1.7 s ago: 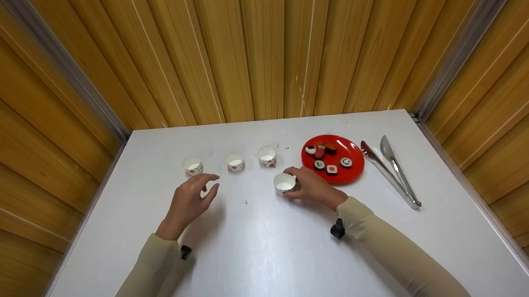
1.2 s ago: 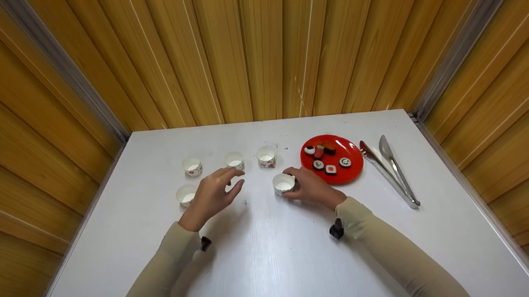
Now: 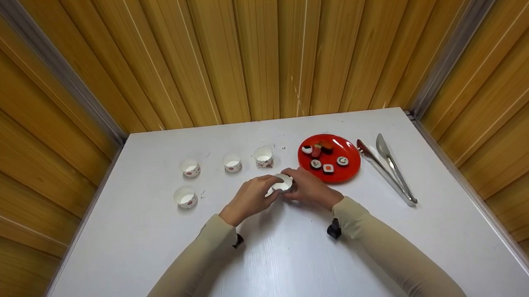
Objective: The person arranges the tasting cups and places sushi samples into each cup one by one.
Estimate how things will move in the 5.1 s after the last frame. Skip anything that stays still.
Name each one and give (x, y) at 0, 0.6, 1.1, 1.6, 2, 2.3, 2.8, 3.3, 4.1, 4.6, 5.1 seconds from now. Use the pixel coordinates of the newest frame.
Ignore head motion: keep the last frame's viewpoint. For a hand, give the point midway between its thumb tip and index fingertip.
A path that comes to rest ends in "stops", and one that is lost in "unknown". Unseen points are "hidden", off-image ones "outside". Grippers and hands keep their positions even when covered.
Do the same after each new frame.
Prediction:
white paper cup with pink floral print: (282, 182) (282, 182) (282, 182) (282, 182) (282, 182) (280, 181) (274, 176) (256, 170) (235, 184) (230, 187) (226, 190)
left hand: (287, 189) (287, 196) (284, 196) (283, 196) (283, 195) (282, 194) (277, 185) (260, 181) (239, 190) (233, 196) (229, 201)

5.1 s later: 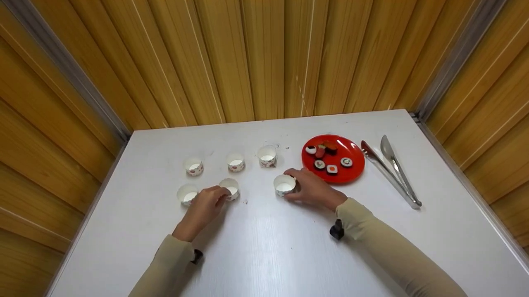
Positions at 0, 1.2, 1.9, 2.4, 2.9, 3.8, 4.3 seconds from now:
white paper cup with blue-green print: (284, 186) (279, 185) (271, 185) stops
left hand: (232, 200) (231, 200) (232, 201) (232, 199) (221, 186) (192, 189) (193, 194)
right hand: (289, 190) (283, 189) (276, 189) (276, 189) (275, 186) (282, 182) (290, 177)

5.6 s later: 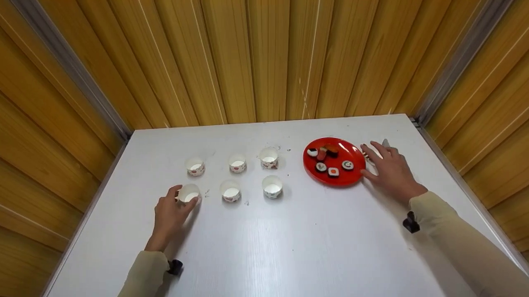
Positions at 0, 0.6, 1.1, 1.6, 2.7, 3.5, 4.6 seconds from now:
metal serving tongs: (388, 157) (388, 157) (391, 173) (392, 174) (400, 166) (401, 150) (363, 141)
right hand: (367, 162) (387, 166) (393, 168) (395, 170) (401, 166) (396, 154) (360, 150)

